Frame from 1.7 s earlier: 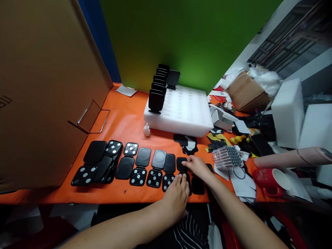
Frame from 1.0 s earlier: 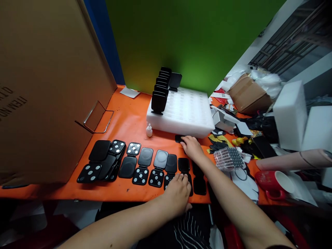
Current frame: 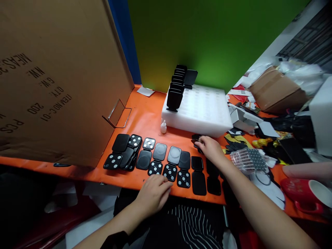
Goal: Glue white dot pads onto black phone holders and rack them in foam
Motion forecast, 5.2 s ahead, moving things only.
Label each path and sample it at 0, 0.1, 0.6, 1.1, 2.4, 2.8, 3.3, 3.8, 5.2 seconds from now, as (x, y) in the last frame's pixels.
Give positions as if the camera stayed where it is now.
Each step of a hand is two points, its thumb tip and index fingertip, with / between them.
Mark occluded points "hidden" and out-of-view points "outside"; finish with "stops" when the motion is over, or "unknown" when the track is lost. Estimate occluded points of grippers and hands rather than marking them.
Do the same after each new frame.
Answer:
black square pad: (197, 144) (196, 154) (183, 180) stops
left hand: (168, 188)/(173, 185) (169, 177)/(173, 174) (185, 170)/(184, 161) (186, 169)/(183, 161) (184, 167)/(183, 161) (180, 154)/(183, 150) (173, 159)/(181, 145) stops
right hand: (197, 143)/(200, 146) (199, 154)/(202, 158) (188, 179)/(193, 185) (188, 179)/(193, 186) (184, 191)/(180, 180) (197, 145)/(198, 139) (177, 171)/(180, 176) (172, 172)/(175, 178) (195, 152)/(195, 152)

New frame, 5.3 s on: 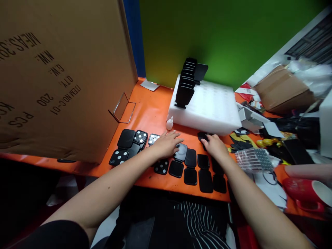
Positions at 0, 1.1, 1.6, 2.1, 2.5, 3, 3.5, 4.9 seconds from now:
left hand: (178, 150)/(183, 140) (164, 155)/(167, 145) stops
right hand: (203, 141)/(206, 139) (166, 168)/(170, 172) (165, 167)/(168, 171) (165, 166)/(168, 171) (164, 165)/(169, 170) (164, 165)/(169, 171) (163, 165)/(170, 170) (159, 181)/(155, 171)

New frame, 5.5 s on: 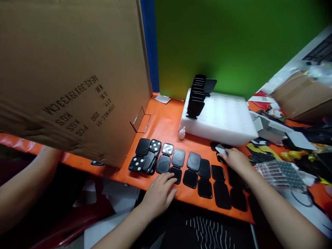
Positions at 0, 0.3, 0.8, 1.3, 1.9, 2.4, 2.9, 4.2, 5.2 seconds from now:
black hinged phone holder: (165, 158) (165, 158) (165, 158) (165, 158) (165, 158) (165, 158) (165, 158) (165, 158) (229, 128)
black square pad: (222, 152) (221, 150) (172, 147) (168, 149) (168, 149) (169, 149) (167, 148) (167, 150) hidden
left hand: (175, 191)/(179, 181) (178, 178)/(174, 162) (179, 174)/(173, 160) unknown
right hand: (221, 153)/(225, 153) (222, 147)/(222, 150) (174, 146)/(176, 148) (171, 148)/(172, 151) (170, 147)/(173, 150) (170, 147)/(173, 149) (168, 147)/(171, 150) (166, 146)/(171, 146) (240, 124)/(234, 120)

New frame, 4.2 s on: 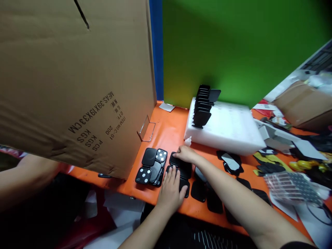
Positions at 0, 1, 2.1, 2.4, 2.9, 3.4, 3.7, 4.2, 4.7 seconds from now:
black hinged phone holder: (173, 166) (239, 140) (221, 96) (221, 96) (221, 96) hidden hidden hidden hidden
black hinged phone holder: (185, 178) (185, 178) (188, 174) (200, 194) (203, 187) (249, 95) (250, 68) (231, 91) hidden
black hinged phone holder: (200, 184) (200, 184) (200, 184) (204, 177) (209, 166) (231, 93) (222, 98) hidden hidden
left hand: (184, 186)/(180, 170) (192, 170)/(185, 156) (192, 170)/(188, 163) (208, 186)/(207, 184) (210, 182)/(208, 176) (234, 99)/(227, 95) (235, 73)/(230, 71) (223, 89)/(228, 78) (228, 113)/(230, 111)
right hand: (173, 155)/(178, 155) (252, 136)/(245, 131) (223, 123)/(220, 123) (205, 165)/(208, 164) (213, 157)/(212, 158) (237, 87)/(231, 87) (220, 94)/(215, 94) (226, 94)/(222, 94) (225, 111)/(221, 111)

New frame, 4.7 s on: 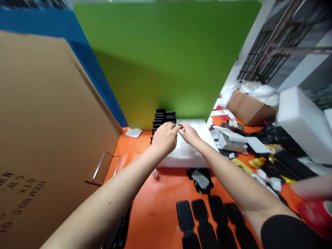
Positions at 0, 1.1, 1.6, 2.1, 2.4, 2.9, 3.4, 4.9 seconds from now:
black hinged phone holder: (188, 228) (173, 194) (171, 125) (172, 130) hidden hidden hidden hidden
black hinged phone holder: (204, 225) (197, 235) (197, 190) (197, 147) (175, 132) (170, 134) (171, 133) hidden
black hinged phone holder: (222, 223) (222, 223) (222, 223) (222, 223) (222, 223) (222, 223) (222, 223) (172, 135)
black hinged phone holder: (240, 225) (240, 225) (240, 225) (240, 225) (240, 225) (240, 225) (240, 225) (222, 220)
left hand: (176, 140)/(179, 136) (168, 190)/(170, 190) (171, 124)/(173, 119) (174, 128)/(174, 127) (155, 134)/(158, 129) (165, 224)/(172, 217) (203, 231)/(207, 217) (171, 134)/(170, 130)
right hand: (179, 135)/(177, 134) outside/(203, 241) unknown

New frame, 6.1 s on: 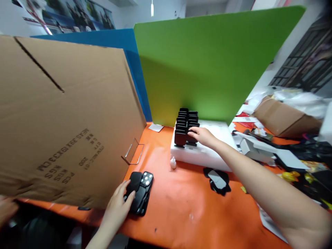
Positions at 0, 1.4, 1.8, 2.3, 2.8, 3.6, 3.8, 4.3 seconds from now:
black hinged phone holder with white dots: (132, 188) (172, 208) (167, 211) (153, 196) (152, 199) stops
black hinged phone holder with white dots: (143, 190) (187, 220) (184, 218) (189, 215) (183, 201) (174, 204) stops
black hinged phone holder with white dots: hidden hidden hidden hidden (196, 217) (196, 207) (192, 206) (183, 205)
black hinged phone holder with white dots: hidden (199, 237) (195, 230) (201, 224) (208, 219) (217, 223) stops
left hand: (133, 190)/(130, 181) (171, 200)/(170, 200) (167, 206)/(162, 190) (162, 197)/(158, 183) (185, 201)/(187, 189) (204, 218)/(204, 198) unknown
right hand: (190, 132)/(188, 132) (187, 207)/(188, 194) (188, 207)/(190, 193) (197, 205)/(201, 193) (201, 206)/(206, 194) (203, 206)/(208, 189) (204, 201)/(207, 186) (212, 206)/(210, 189)

